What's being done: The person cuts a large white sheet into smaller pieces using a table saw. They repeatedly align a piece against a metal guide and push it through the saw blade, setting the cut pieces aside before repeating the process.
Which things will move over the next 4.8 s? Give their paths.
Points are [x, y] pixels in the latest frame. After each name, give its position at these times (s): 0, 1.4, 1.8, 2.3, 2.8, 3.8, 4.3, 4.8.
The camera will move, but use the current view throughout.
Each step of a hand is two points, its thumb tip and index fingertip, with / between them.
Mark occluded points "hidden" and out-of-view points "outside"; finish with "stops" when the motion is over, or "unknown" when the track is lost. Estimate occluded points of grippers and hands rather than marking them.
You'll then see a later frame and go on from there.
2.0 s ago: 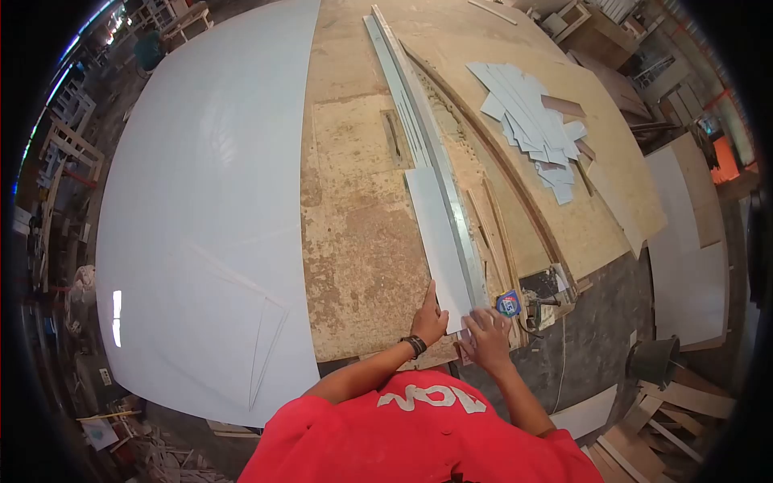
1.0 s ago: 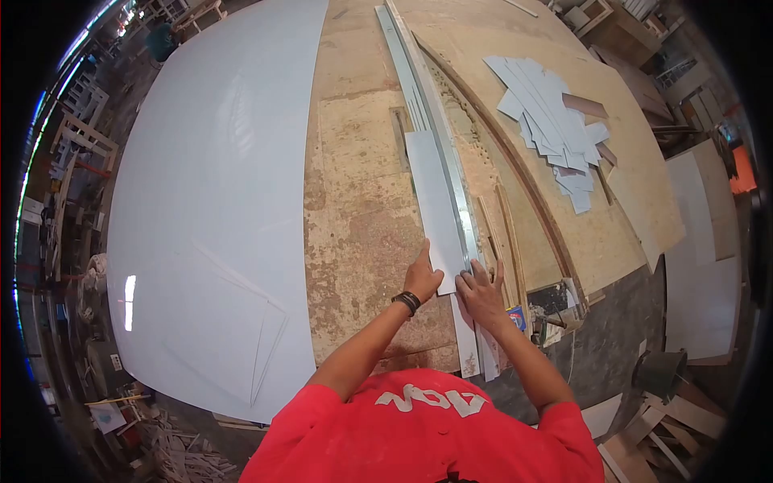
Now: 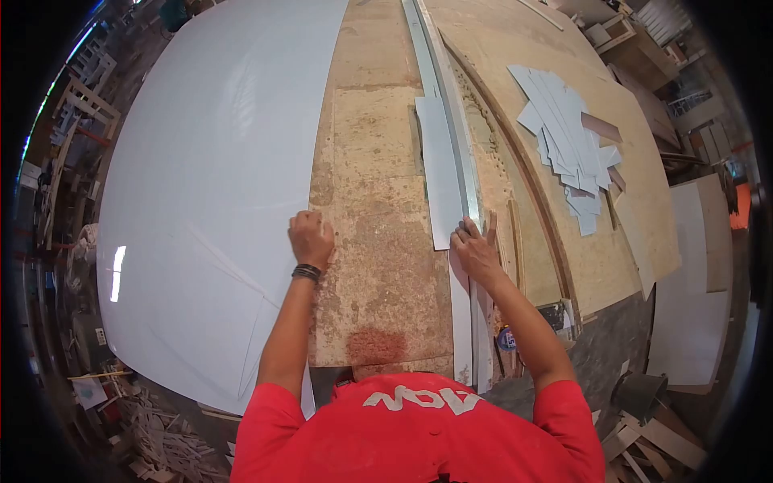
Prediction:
white laminate strip: [438, 169] [429, 106] [427, 98] [422, 72] [525, 31] hidden hidden [564, 131]
glossy white laminate panel: [215, 316] [215, 316] [215, 316] [215, 316] [215, 316] [206, 317] [207, 305] [381, 286]
left hand: [328, 223]/[320, 216] [313, 228]/[305, 212] [313, 228]/[305, 212] [313, 229]/[305, 211] [314, 228]/[306, 211] [198, 355]/[187, 374] [168, 378]/[156, 361] [311, 323]/[304, 309]
right hand: [463, 244]/[457, 235] [448, 155]/[445, 159] [447, 142]/[446, 147] [443, 110]/[439, 114] [572, 48]/[568, 52] [543, 257]/[547, 244] [443, 325]/[439, 313] [453, 359]/[458, 343]

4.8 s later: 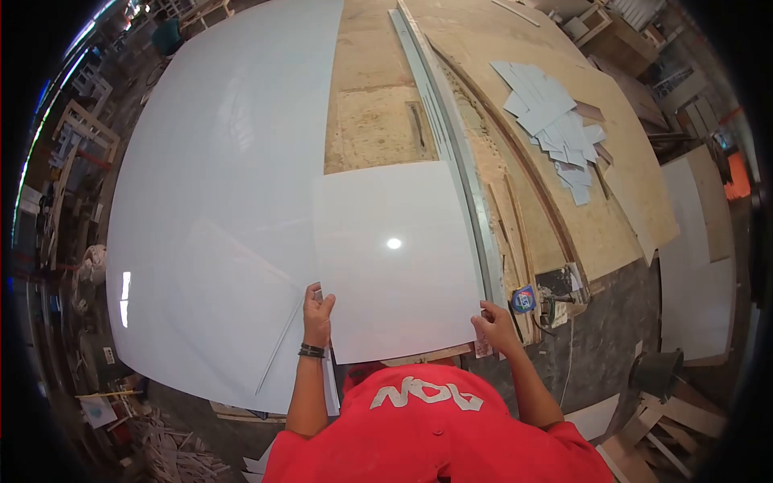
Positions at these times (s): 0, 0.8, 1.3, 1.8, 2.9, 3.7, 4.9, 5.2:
glossy white laminate panel: [396, 257] [408, 256] [406, 234] [401, 197] [395, 163] [387, 114] [363, 105] [324, 161]
left hand: [332, 295]/[325, 283] [359, 301]/[341, 284] [362, 310]/[345, 288] [359, 268]/[339, 246] [370, 242]/[356, 219] [360, 175]/[350, 157] [333, 155]/[315, 138] [311, 242]/[290, 218]
right hand: [472, 321]/[475, 306] [466, 337]/[473, 310] [464, 311]/[467, 289] [458, 273]/[460, 250] [471, 217]/[467, 213] [456, 156]/[455, 156] [441, 108]/[442, 110] [432, 95]/[435, 92]

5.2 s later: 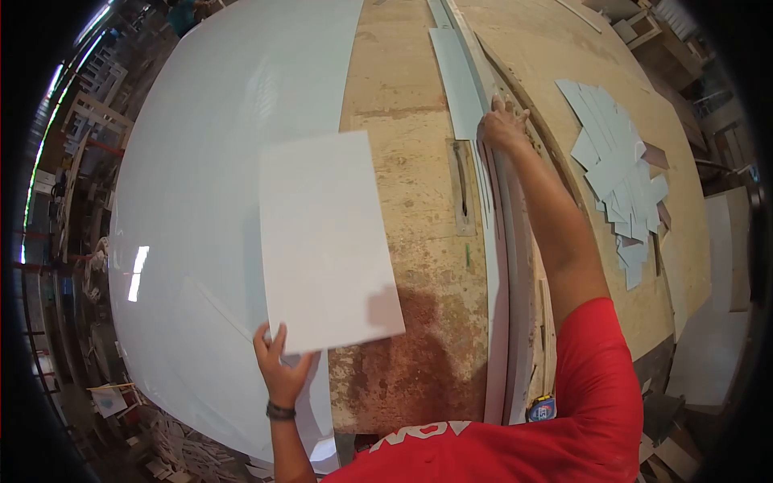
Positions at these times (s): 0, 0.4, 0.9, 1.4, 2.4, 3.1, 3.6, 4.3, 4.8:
glossy white laminate panel: [326, 242] [328, 279] [331, 314] [403, 366] [449, 332] [447, 257] [439, 188] [437, 170] [432, 144]
white laminate strip: [458, 82] [453, 57] [626, 96] hidden hidden hidden hidden hidden hidden
left hand: [310, 354]/[283, 327] [300, 388]/[284, 368] [301, 414]/[292, 392] [352, 445]/[349, 429] [402, 402]/[394, 379] [399, 329]/[388, 303] [400, 258]/[384, 234] [400, 232]/[379, 211] [400, 201]/[378, 182]
right hand: [485, 131]/[488, 124] [451, 102]/[464, 100] [657, 156]/[669, 145] [458, 438]/[458, 417] [489, 410]/[498, 393] [493, 344]/[504, 327] [493, 273]/[502, 260] [498, 247]/[504, 235] [497, 215]/[500, 203]

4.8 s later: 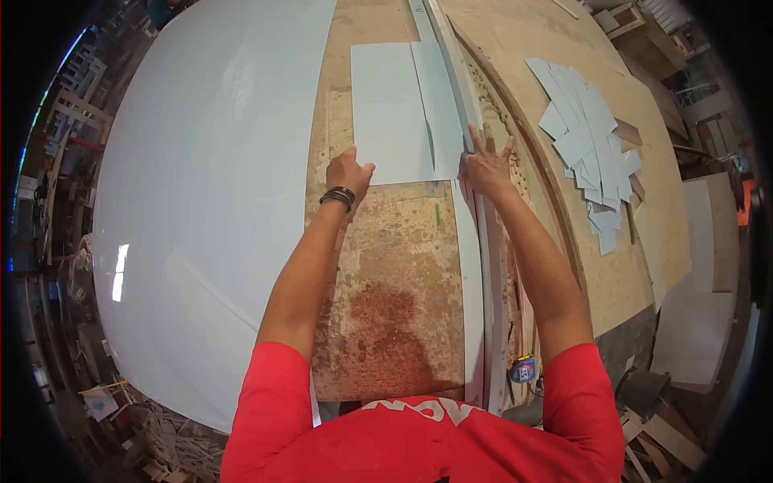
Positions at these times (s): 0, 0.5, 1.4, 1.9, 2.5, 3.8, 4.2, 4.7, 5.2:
glossy white laminate panel: [402, 112] [380, 109] [305, 260] [319, 286] [431, 320] [443, 256] [440, 221] [433, 185] [430, 146]
white laminate strip: hidden [434, 93] [419, 39] [588, 64] hidden hidden hidden hidden hidden
left hand: [372, 166]/[352, 149] [355, 159]/[342, 149] [274, 348]/[269, 335] [287, 376]/[283, 358] [391, 391]/[389, 377] [417, 324]/[408, 300] [415, 293]/[404, 269] [412, 267]/[405, 257] [408, 218]/[398, 217]
right hand: [465, 177]/[468, 166] [462, 158]/[466, 148] [419, 78]/[436, 71] [614, 118]/[627, 108] [457, 387]/[465, 366] [482, 337]/[482, 327] [482, 303]/[482, 296] [483, 260]/[480, 257] [476, 218]/[476, 217]

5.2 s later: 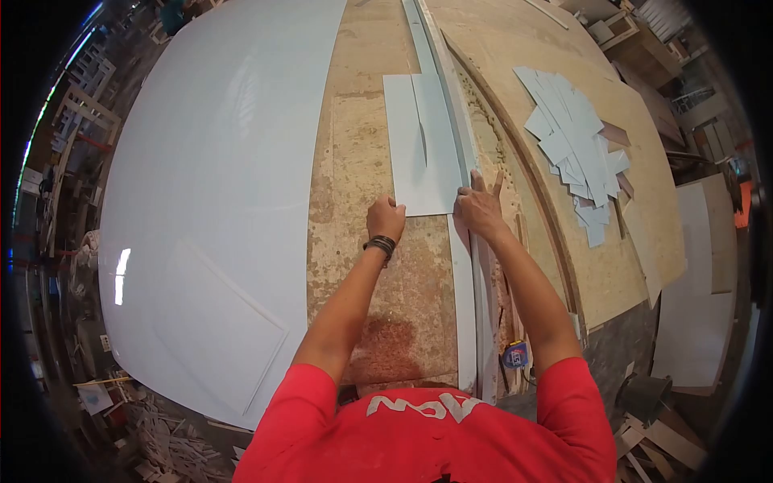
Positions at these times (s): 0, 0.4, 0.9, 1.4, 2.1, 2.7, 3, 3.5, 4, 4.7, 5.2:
glossy white laminate panel: [422, 142] [418, 120] [403, 107] [358, 151] [395, 284] [455, 292] [455, 287] [452, 258] [451, 225] [444, 178] [438, 150]
white laminate strip: hidden hidden [431, 110] [443, 71] [589, 149] [617, 200] stops
left hand: [402, 207]/[394, 207] [397, 177]/[390, 177] [395, 157]/[389, 157] [334, 213]/[337, 213] [388, 373]/[386, 361] [445, 378]/[437, 339] [449, 370]/[439, 331] [448, 340]/[438, 300] [445, 296]/[434, 263] [309, 263]/[302, 249] [309, 261]/[301, 248]
right hand: [463, 206]/[464, 206] [459, 174]/[460, 176] [456, 158]/[455, 157] [478, 100]/[479, 101] [536, 310]/[538, 296] [465, 388]/[475, 366] [469, 383]/[471, 366] [472, 348]/[471, 336] [471, 312]/[469, 305] [467, 257]/[465, 255] [462, 218]/[460, 220]

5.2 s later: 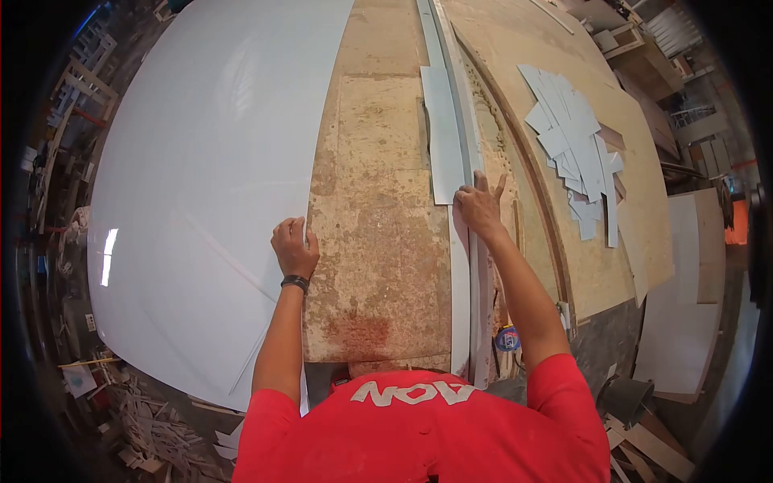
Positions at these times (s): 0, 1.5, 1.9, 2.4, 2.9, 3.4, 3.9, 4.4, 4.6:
glossy white laminate panel: [442, 133] [435, 78] [505, 50] [615, 121] [598, 163] stops
glossy white laminate panel: [205, 308] [205, 308] [205, 308] [205, 308] [210, 302] [190, 319] [178, 310] [382, 292] [388, 286]
right hand: [463, 199]/[460, 201] [459, 121]/[458, 123] [561, 76]/[564, 80] [647, 164]/[654, 149] [517, 254]/[519, 238] [422, 308]/[420, 294] [352, 353]/[348, 328] [446, 351]/[454, 336] [453, 356]/[465, 337]

